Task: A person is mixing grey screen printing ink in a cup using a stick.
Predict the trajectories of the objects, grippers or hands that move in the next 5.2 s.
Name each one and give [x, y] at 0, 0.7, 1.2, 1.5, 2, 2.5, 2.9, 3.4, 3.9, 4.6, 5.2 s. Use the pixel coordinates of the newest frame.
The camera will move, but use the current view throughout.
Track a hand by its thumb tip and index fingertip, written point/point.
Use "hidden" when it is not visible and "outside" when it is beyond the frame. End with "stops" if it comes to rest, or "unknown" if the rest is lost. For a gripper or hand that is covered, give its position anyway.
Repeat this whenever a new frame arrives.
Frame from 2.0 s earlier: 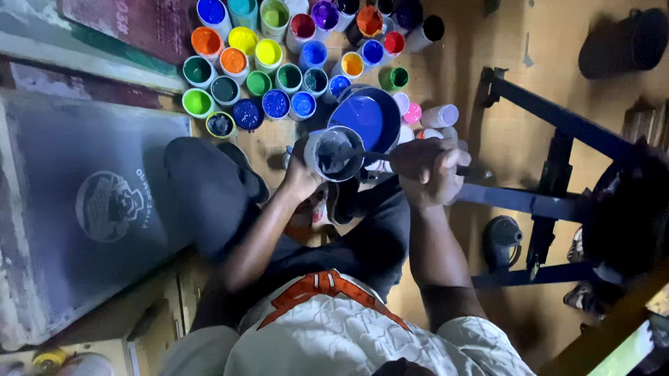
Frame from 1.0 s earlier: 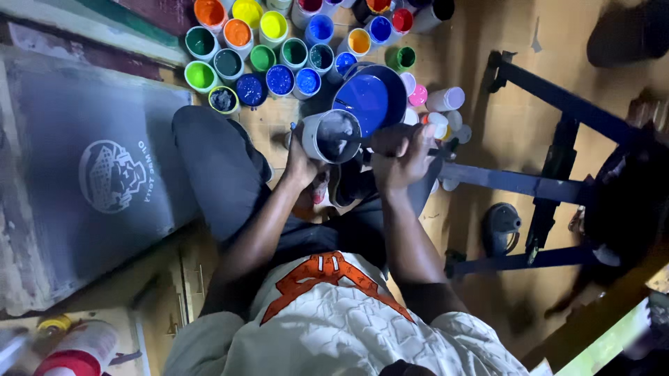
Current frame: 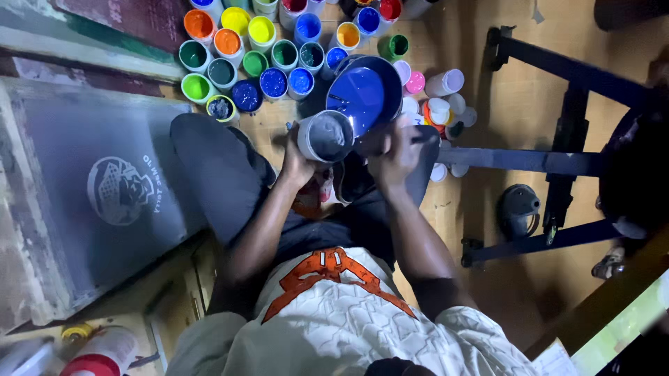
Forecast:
dark mixing stick: [380, 142] [368, 154] [382, 140] [365, 159] [378, 138] [369, 148] [374, 134] [366, 153] [369, 134] [364, 147] [374, 132]
right hand: [381, 132]/[390, 115] [388, 132]/[377, 164] [413, 117]/[393, 148] [380, 145]/[379, 168] [400, 114]/[379, 140] [386, 129]/[378, 157] [407, 112]/[389, 139] [387, 131]/[373, 163] [389, 111]/[372, 140] [364, 133]/[369, 159] [388, 127]/[372, 143]

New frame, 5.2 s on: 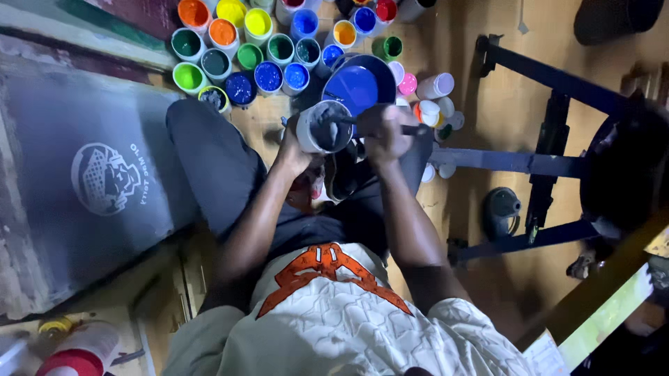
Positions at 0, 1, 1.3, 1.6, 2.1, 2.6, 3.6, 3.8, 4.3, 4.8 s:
dark mixing stick: [374, 124] [361, 136] [369, 130] [365, 124] [366, 136] [368, 124] [359, 137] [360, 139] [363, 128] [375, 120]
left hand: [304, 110]/[319, 118] [291, 109]/[310, 111] [292, 112]/[313, 114] [289, 108]/[312, 111] [288, 112]/[309, 112] [288, 111]/[309, 111] [288, 112]/[310, 112] [288, 113]/[309, 113] [283, 109]/[308, 109] [291, 108]/[311, 109]
right hand: [389, 119]/[371, 135] [369, 119]/[371, 147] [379, 101]/[380, 136] [381, 107]/[378, 136] [368, 111]/[366, 143] [378, 116]/[386, 139] [362, 122]/[370, 149] [358, 118]/[366, 147] [367, 111]/[372, 140] [393, 92]/[391, 123]

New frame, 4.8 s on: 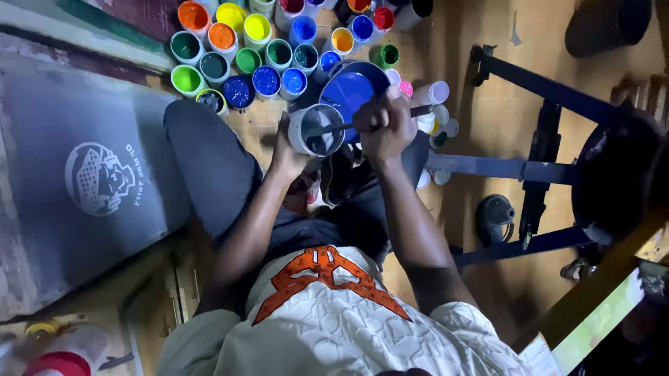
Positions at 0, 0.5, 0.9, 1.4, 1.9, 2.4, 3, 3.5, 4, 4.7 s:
dark mixing stick: [370, 121] [358, 142] [369, 127] [355, 146] [367, 129] [361, 134] [357, 137] [375, 123] [351, 138] [385, 120]
right hand: [387, 94]/[385, 124] [354, 120]/[364, 150] [385, 100]/[385, 133] [354, 129]/[355, 155] [403, 136]/[388, 150] [357, 111]/[367, 142] [351, 124]/[360, 151] [370, 109]/[377, 133] [358, 132]/[361, 147] [419, 95]/[415, 131]

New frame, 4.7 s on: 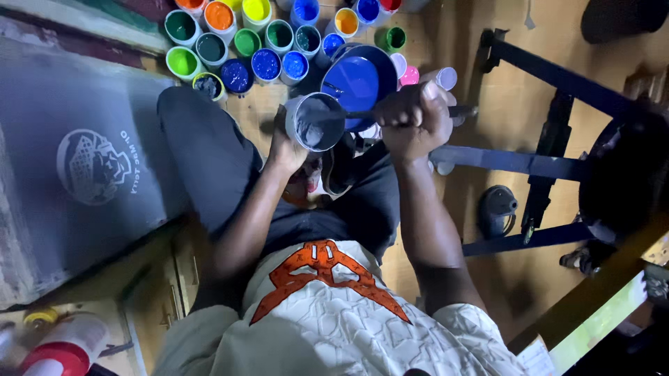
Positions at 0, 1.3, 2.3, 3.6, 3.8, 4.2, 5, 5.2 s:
dark mixing stick: [389, 114] [348, 151] [357, 145] [378, 127] [375, 117] [352, 141] [354, 137] [363, 134]
left hand: [279, 103]/[306, 99] [320, 146]/[288, 112] [282, 108]/[302, 111] [282, 105]/[301, 104] stops
right hand: [426, 89]/[420, 126] [340, 145]/[351, 166] [358, 131]/[359, 157] [391, 102]/[400, 133] [394, 98]/[389, 131] [346, 129]/[351, 152] [348, 123]/[358, 150] [366, 111]/[372, 143]

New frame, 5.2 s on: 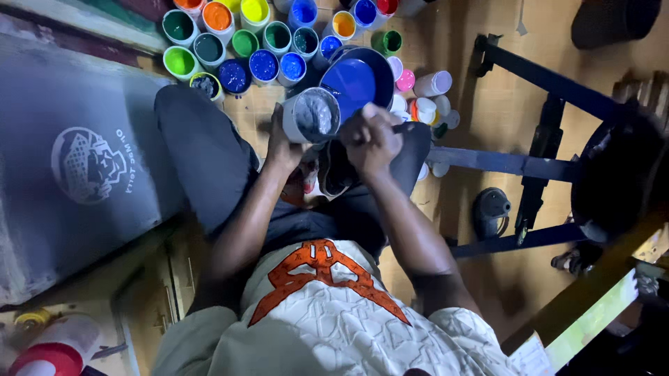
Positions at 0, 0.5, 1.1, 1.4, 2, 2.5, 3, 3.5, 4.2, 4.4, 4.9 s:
plastic cup of grey ink: [311, 115] [312, 121] [312, 116] [312, 117] [298, 107] [309, 112] [310, 111] [310, 113] [311, 110] [305, 110] [312, 114]
dark mixing stick: [360, 133] [356, 123] [374, 112] [368, 99] [343, 123] [355, 108] [368, 100] [351, 127] [358, 110] [348, 125] [366, 101]
left hand: [276, 103]/[298, 103] [279, 103]/[302, 102] [280, 99]/[301, 101] [276, 109]/[300, 103] [261, 101]/[289, 90] [275, 101]/[301, 98] [278, 97]/[304, 97] [280, 98]/[302, 100] [282, 101]/[308, 101] [273, 99]/[295, 95] [279, 101]/[308, 105]
right hand: [362, 110]/[368, 141] [371, 103]/[370, 126] [405, 75]/[401, 115] [388, 71]/[373, 98] [361, 87]/[339, 126] [363, 73]/[350, 110] [386, 56]/[368, 104] [357, 97]/[348, 131] [366, 79]/[356, 120] [349, 93]/[347, 129] [371, 63]/[358, 104]

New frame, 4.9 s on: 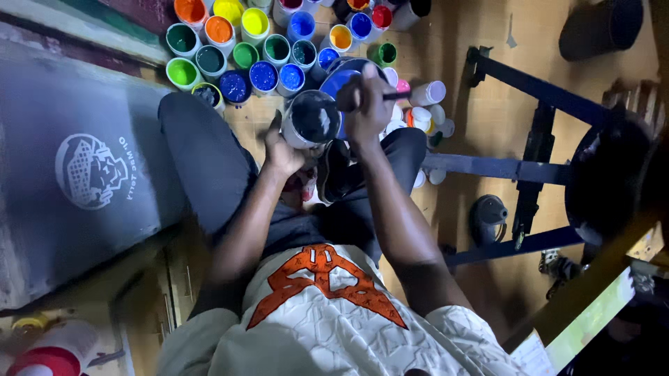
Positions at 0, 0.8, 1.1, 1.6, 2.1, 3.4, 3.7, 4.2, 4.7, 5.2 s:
dark mixing stick: [364, 102] [363, 96] [341, 130] [374, 100] [348, 133] [380, 106] [356, 124] [381, 123] [352, 137] [384, 116]
right hand: [368, 66]/[356, 105] [372, 71]/[357, 87] [344, 105]/[339, 135] [389, 62]/[376, 107] [347, 108]/[346, 140] [400, 69]/[386, 113] [360, 100]/[355, 133] [388, 91]/[367, 135] [349, 111]/[342, 146] [406, 84]/[393, 123]

